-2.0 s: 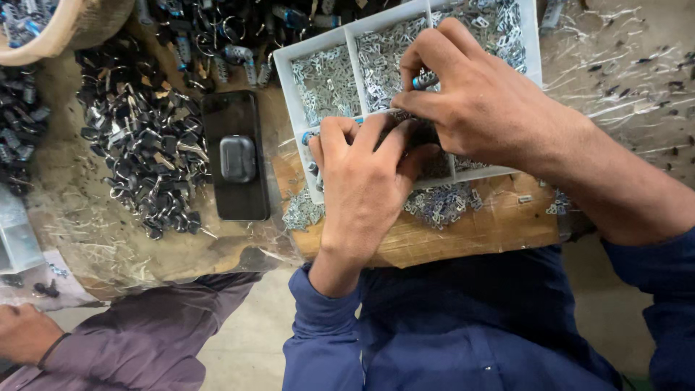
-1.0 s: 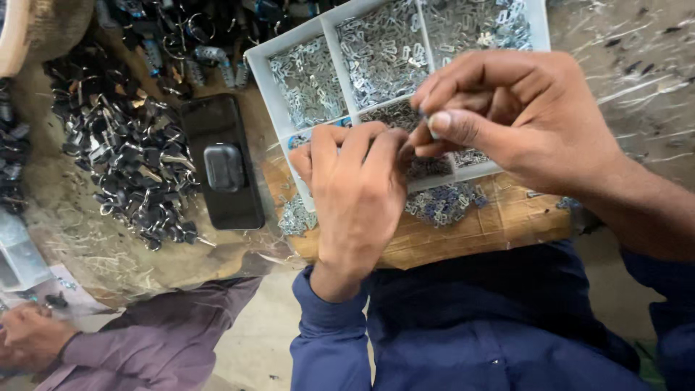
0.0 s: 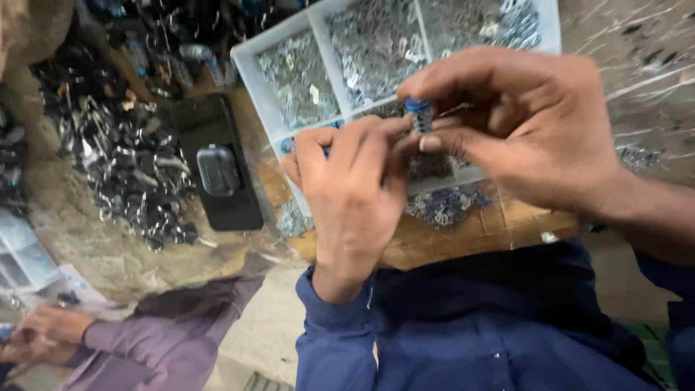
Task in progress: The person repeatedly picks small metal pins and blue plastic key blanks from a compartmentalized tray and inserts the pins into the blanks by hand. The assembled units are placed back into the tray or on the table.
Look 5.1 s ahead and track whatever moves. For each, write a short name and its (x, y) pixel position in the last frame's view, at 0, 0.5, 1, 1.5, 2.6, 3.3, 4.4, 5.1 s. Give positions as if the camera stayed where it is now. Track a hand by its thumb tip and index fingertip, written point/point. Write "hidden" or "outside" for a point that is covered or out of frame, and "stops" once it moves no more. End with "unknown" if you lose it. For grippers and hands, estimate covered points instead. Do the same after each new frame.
blue-capped grey lock cylinder: (420, 115) (417, 120) (421, 122) (417, 137) (422, 112) (405, 139) (417, 124) (421, 141)
left hand: (404, 146)/(400, 137) (405, 147)/(404, 131) (405, 146)/(397, 142) (401, 151)/(390, 149) (406, 140)/(406, 130) (398, 141)/(382, 141) (403, 149)/(389, 143) (403, 151)/(384, 147)
right hand: (431, 136)/(423, 97) (423, 129)/(421, 100) (425, 131)/(430, 102) (421, 148)/(428, 125) (423, 119)/(425, 93) (416, 147)/(416, 130) (427, 134)/(417, 117) (428, 144)/(437, 124)

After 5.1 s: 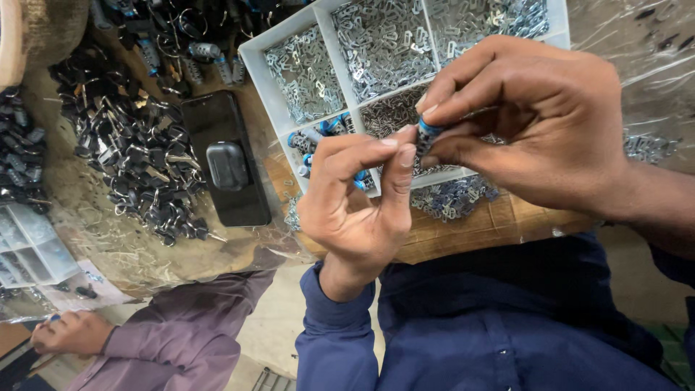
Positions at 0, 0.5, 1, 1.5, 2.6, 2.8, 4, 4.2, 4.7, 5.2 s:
blue-capped grey lock cylinder: (427, 138) (437, 80) (435, 106) (423, 139) (420, 156) (428, 103) (428, 149) (423, 163) (664, 300) (603, 293)
left hand: (407, 148)/(387, 145) (426, 167)/(422, 150) (416, 146)/(407, 139) (402, 154)/(382, 143) (408, 154)/(383, 140) (412, 142)/(404, 130) (413, 164)/(389, 159) (377, 146)/(359, 141) unknown
right hand: (434, 140)/(443, 119) (446, 101)/(446, 68) (444, 114)/(439, 84) (432, 150)/(431, 124) (433, 154)/(425, 134) (437, 112)/(432, 87) (440, 164)/(446, 146) (421, 172)/(403, 142) (644, 318)/(685, 289) (606, 311)/(620, 284)

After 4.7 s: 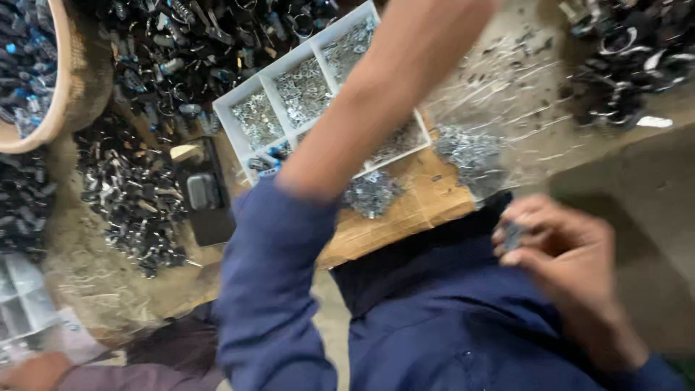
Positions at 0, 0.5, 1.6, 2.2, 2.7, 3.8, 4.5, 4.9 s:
blue-capped grey lock cylinder: (511, 237) (489, 251) (591, 212) (523, 152) (498, 223) (418, 261) (414, 263) (410, 298)
black-headed keys on a ring: hidden hidden (501, 202) (491, 180) (485, 169) stops
right hand: (506, 256)/(518, 224) (497, 266)/(496, 240) (577, 230)/(609, 197) (514, 169)/(538, 139) (497, 237)/(506, 205) (422, 275)/(413, 249) (421, 277)/(411, 251) (417, 302)/(402, 279)

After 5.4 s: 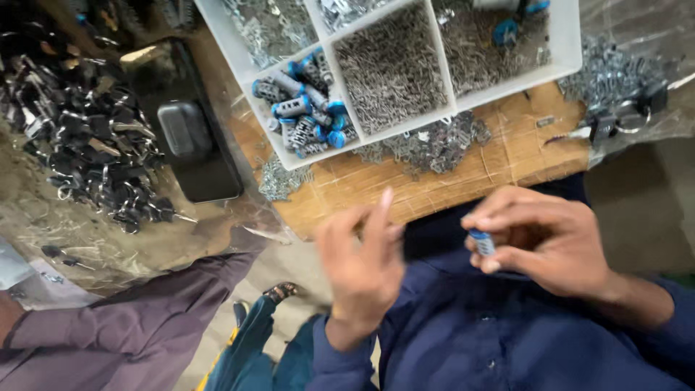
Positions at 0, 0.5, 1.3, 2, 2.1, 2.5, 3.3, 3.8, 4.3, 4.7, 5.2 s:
blue-capped grey lock cylinder: (482, 242) (482, 230) (491, 225) (516, 216) (511, 220) (503, 252) (544, 223) (526, 223) (496, 218) (482, 230) (485, 224)
left hand: (404, 218)/(394, 188) (426, 243)/(427, 240) (483, 247)/(512, 233) (494, 217)/(499, 215) (512, 228)/(516, 227) (498, 254)/(500, 242) (497, 184)/(500, 147) (481, 192)/(477, 156) (469, 225)/(478, 220) (477, 243)/(511, 230) (468, 239)/(465, 227)
right hand: (484, 258)/(478, 228) (487, 250)/(485, 216) (502, 259)/(504, 229) (518, 236)/(525, 203) (511, 240)/(517, 205) (515, 256)/(511, 233) (541, 240)/(550, 206) (525, 243)/(530, 211) (500, 238)/(501, 205) (489, 251)/(482, 220) (485, 238)/(473, 210)

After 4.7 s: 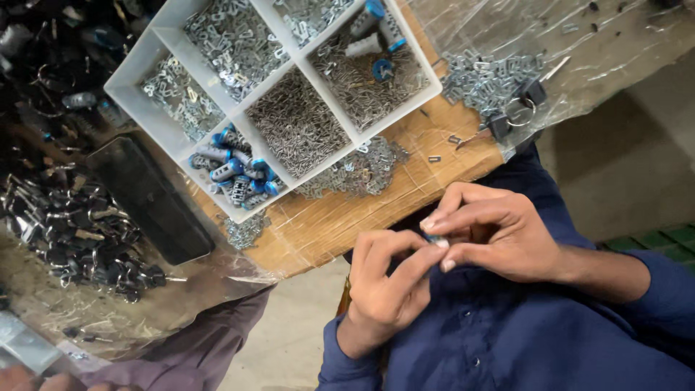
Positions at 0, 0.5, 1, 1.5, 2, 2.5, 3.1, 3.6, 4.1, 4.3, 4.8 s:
blue-capped grey lock cylinder: (437, 238) (445, 230) (409, 196) (418, 202) (471, 232) (472, 214) (434, 230) (436, 243) (429, 238) (426, 242) (535, 207)
black earbud case: (150, 211) (150, 211) (150, 211) (123, 241) (146, 223) stops
left hand: (427, 253)/(443, 237) (408, 253)/(400, 243) (128, 252)/(70, 253) (165, 243)/(113, 238) (399, 228)/(397, 212) (414, 208)/(410, 199) (417, 253)/(420, 241) (389, 234)/(373, 220) (391, 265)/(387, 260) (415, 257)/(409, 254) (480, 177)/(481, 155)
right hand: (448, 256)/(433, 229) (449, 243)/(431, 219) (422, 197)/(411, 191) (425, 203)/(414, 198) (479, 237)/(469, 219) (479, 232)/(467, 196) (443, 251)/(430, 218) (446, 264)/(431, 233) (437, 259)/(422, 227) (434, 260)/(420, 229) (533, 214)/(522, 202)

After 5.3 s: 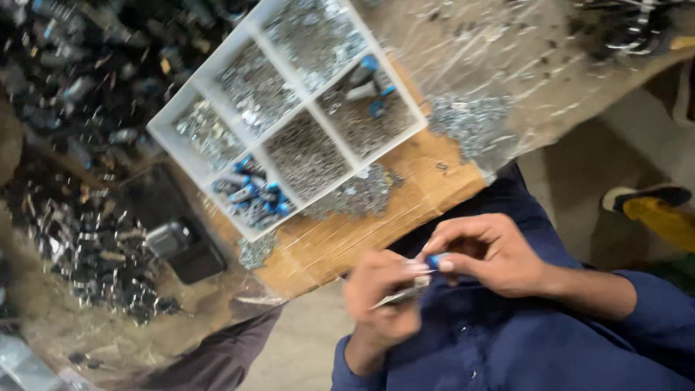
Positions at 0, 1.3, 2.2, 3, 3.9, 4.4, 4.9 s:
black earbud case: (168, 238) (168, 238) (247, 292) (158, 242) (123, 243) stops
uncapped grey lock cylinder: (362, 91) (362, 91) (362, 91) (362, 91) (331, 126) (330, 136) (362, 112)
left hand: (414, 280)/(402, 274) (186, 243)/(140, 244) (283, 285)/(226, 291) (186, 233)/(138, 230) (292, 155)/(282, 147) (291, 146)/(282, 142) (259, 230)/(219, 208)
right hand: (446, 260)/(436, 252) (437, 233)/(421, 214) (288, 253)/(282, 251) (352, 117)/(344, 99) (339, 142)/(324, 111) (337, 145)/(330, 116) (355, 134)/(347, 99)

